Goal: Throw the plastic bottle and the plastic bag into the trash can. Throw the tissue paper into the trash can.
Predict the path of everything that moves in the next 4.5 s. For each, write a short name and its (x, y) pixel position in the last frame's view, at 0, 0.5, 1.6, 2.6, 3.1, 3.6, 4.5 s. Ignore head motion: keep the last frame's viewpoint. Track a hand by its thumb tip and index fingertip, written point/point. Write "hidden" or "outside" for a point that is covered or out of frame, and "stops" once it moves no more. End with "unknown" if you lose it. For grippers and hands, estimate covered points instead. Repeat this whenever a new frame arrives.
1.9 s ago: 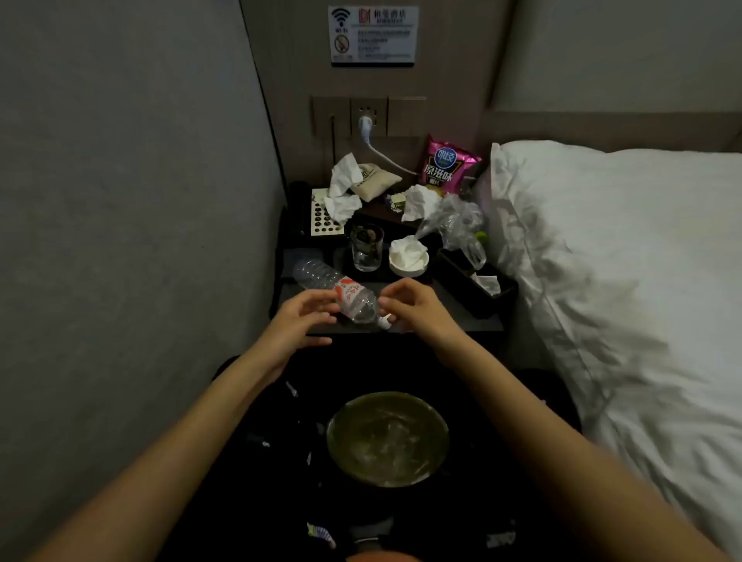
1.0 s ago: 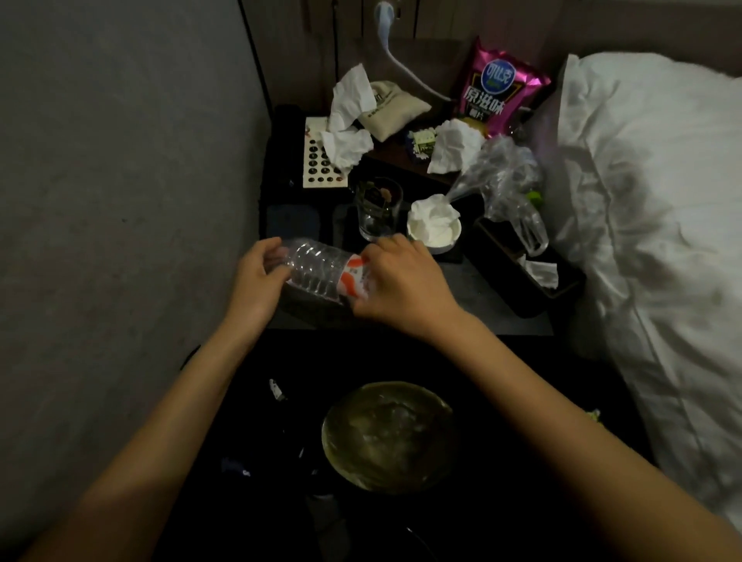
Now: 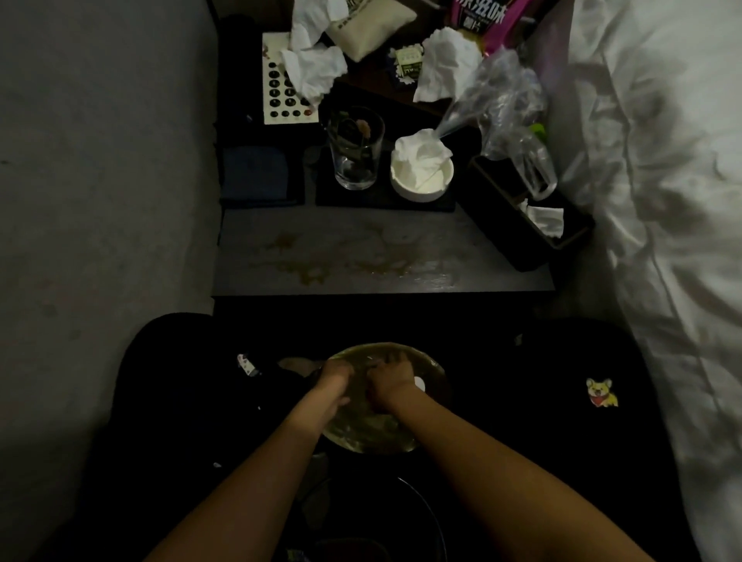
clear plastic bottle with red label: (365, 380) (356, 397) stops
clear plastic bag: (506, 107) (506, 107) (484, 123) (383, 383) (393, 399) stops
crumpled white tissue: (421, 158) (421, 158) (421, 158) (421, 158) (421, 149) (399, 112) (376, 124)
crumpled white tissue: (448, 65) (448, 65) (448, 65) (448, 65) (448, 65) (448, 65) (407, 94)
left hand: (349, 371)/(355, 370) (354, 327)/(363, 341) (401, 228)/(397, 190) (373, 341)/(387, 338) (385, 220)/(398, 204) (404, 134)/(415, 140) (371, 152)/(371, 127)
right hand: (371, 395)/(371, 365) (355, 352)/(358, 335) (490, 155)/(480, 153) (379, 329)/(380, 330) (409, 185)/(406, 170) (411, 137)/(392, 133) (409, 119)/(407, 119)

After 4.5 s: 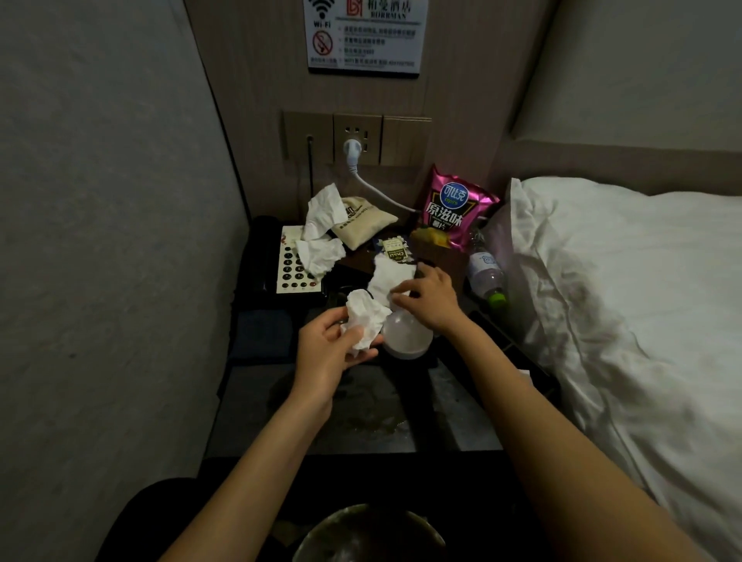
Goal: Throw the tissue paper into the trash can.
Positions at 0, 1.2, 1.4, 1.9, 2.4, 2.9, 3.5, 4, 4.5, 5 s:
crumpled white tissue: (365, 315) (374, 553) (374, 559) outside outside hidden hidden hidden hidden hidden
crumpled white tissue: (391, 278) (391, 533) outside outside outside hidden hidden hidden hidden hidden
small white tissue: (515, 379) (515, 379) (515, 379) (515, 381) (507, 356) (429, 268) (406, 266) (372, 266) (397, 264) (411, 277)
crumpled white tissue: (320, 255) (320, 255) (320, 255) (320, 255) (320, 255) (324, 252) (319, 241) (353, 249) (387, 251) (403, 263)
white tissue sheet: (325, 211) (325, 211) (325, 211) (325, 211) (325, 211) (325, 211) (325, 211) (325, 211) (326, 208) (304, 222)
left hand: (362, 329)/(362, 310) (370, 544)/(369, 525) (370, 558)/(365, 526) (412, 426)/(421, 414) (372, 337)/(385, 329) (302, 266)/(325, 264) (315, 256)/(323, 247) (341, 252)/(350, 240) (315, 253)/(334, 238) (281, 228)/(296, 213)
right hand: (393, 295)/(392, 292) (390, 534)/(387, 551) (403, 533)/(404, 530) (506, 385)/(501, 383) (507, 366)/(510, 361) (443, 257)/(444, 229) (415, 248)/(412, 237) (376, 239)/(374, 234) (410, 249)/(404, 246) (428, 265)/(424, 258)

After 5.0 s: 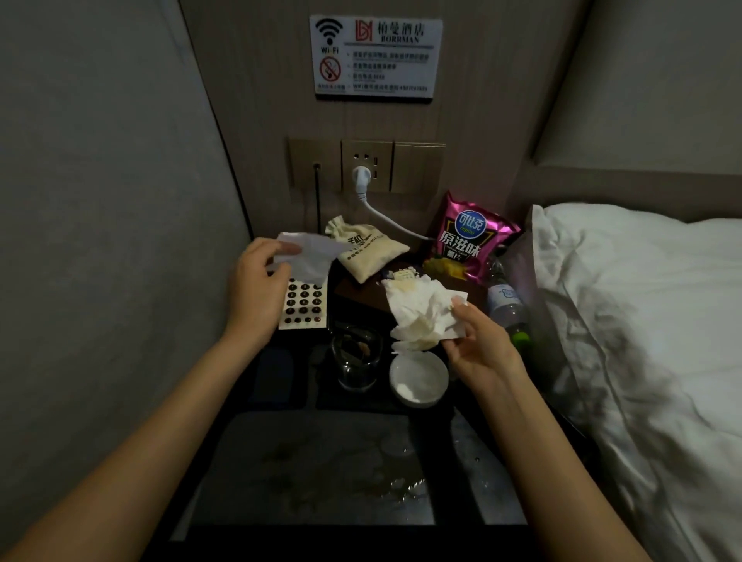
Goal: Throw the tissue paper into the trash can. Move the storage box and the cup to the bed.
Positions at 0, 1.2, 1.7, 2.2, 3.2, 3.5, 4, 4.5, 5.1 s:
small white tissue: (424, 317) outside stops
crumpled white tissue: (415, 301) outside outside stops
white tissue sheet: (308, 256) outside outside stops
black divided storage box: (517, 424) (517, 424) (517, 424) (506, 401) (555, 432) outside outside outside outside
left hand: (282, 264)/(299, 249) outside outside (376, 454)/(383, 440) (521, 425)/(553, 427) outside outside outside (448, 417)/(448, 403)
right hand: (443, 305)/(439, 298) outside (423, 553)/(420, 535) (502, 438)/(528, 396) (635, 539)/(600, 404) outside outside outside (504, 432)/(486, 399)

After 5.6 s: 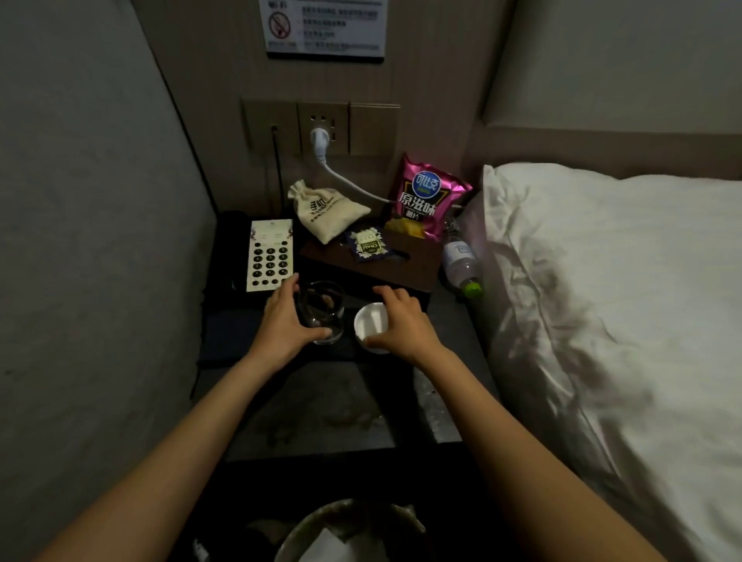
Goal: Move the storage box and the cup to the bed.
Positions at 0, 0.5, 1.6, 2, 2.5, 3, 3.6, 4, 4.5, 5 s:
clear glass cup: (321, 312) (321, 301) (414, 304) (553, 313) (737, 334) (708, 356) (734, 353) (716, 355) (728, 357) outside
white round ashtray: (373, 326) (374, 325) (410, 335) (543, 347) (705, 368) (666, 395) (707, 390) stops
dark tea bag packet: (321, 304) (319, 292) (414, 287) (567, 284) outside outside outside outside outside outside
left hand: (331, 333)/(297, 276) (344, 317)/(314, 282) (434, 324)/(411, 279) (589, 338)/(553, 276) outside/(739, 303) (738, 383)/(718, 327) outside/(732, 319) outside/(719, 318) outside/(716, 328) outside/(736, 339)
right hand: (364, 341)/(375, 289) (364, 352)/(385, 291) (386, 340)/(426, 281) (521, 356)/(565, 283) (687, 389)/outside (678, 381)/outside outside outside outside outside

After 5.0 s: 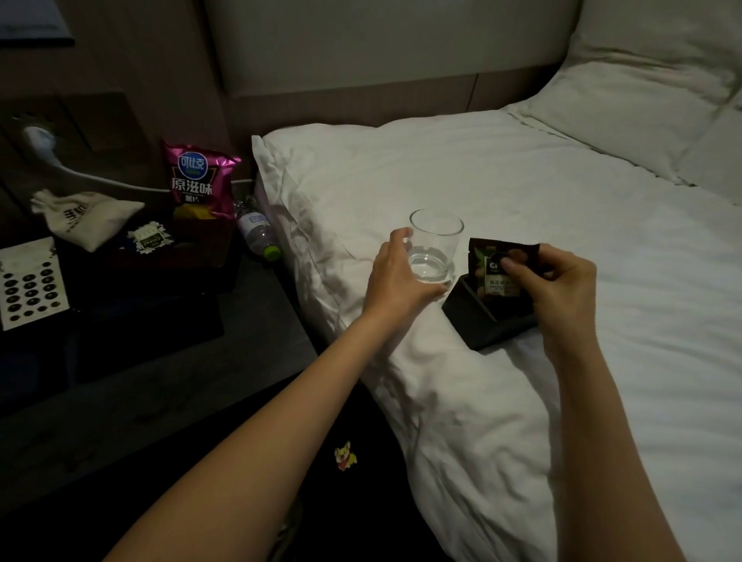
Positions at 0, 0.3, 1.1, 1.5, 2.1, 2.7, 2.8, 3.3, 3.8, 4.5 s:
dark tea bag packet: (502, 272) (492, 291) hidden hidden hidden (503, 276) stops
black rectangular cup tray: (151, 338) (151, 338) (151, 338) (148, 333) (145, 306) (229, 194) (287, 171) (518, 174) (508, 235) (488, 248)
left hand: (451, 285)/(413, 230) (445, 291)/(407, 231) (132, 297)/(117, 289) (77, 341)/(75, 333) (48, 326)/(52, 310) (149, 209)/(173, 203) (212, 188)/(234, 194) (416, 230)/(402, 193) (448, 291)/(411, 218) (439, 293)/(397, 221)
right hand: (503, 262)/(507, 267) (506, 301)/(503, 297) (226, 289)/(216, 274) (208, 314)/(206, 304) (200, 295)/(196, 280) (300, 162)/(294, 159) (358, 138)/(350, 137) (568, 164)/(564, 147) (546, 217)/(540, 199) (519, 228)/(526, 216)

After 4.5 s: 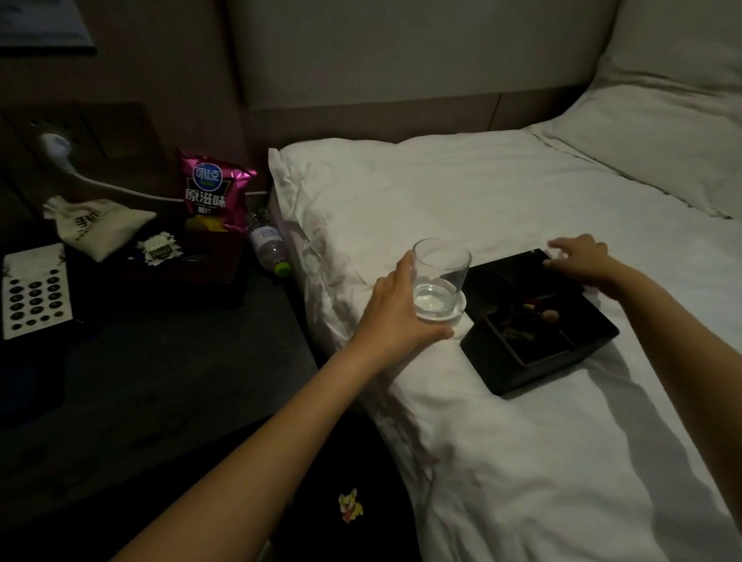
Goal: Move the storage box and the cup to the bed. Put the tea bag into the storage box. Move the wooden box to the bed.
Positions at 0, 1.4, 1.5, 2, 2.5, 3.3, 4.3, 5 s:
blue and white patterned tea bag packet: (159, 248) (150, 239) (150, 240) (159, 244) (209, 265) (613, 296) (579, 330) hidden
left hand: (459, 329)/(417, 248) (107, 262)/(86, 242) (102, 254)/(90, 237) (117, 254)/(106, 241) (196, 264)/(195, 226) (547, 382)/(540, 319) (490, 349)/(483, 306) (108, 280)/(97, 269)
right hand: (544, 259)/(551, 245) (154, 252)/(161, 253) (156, 250)/(163, 254) (174, 251)/(173, 252) (197, 228)/(201, 239) (606, 301)/(641, 317) (596, 221)/(595, 204) (184, 289)/(186, 260)

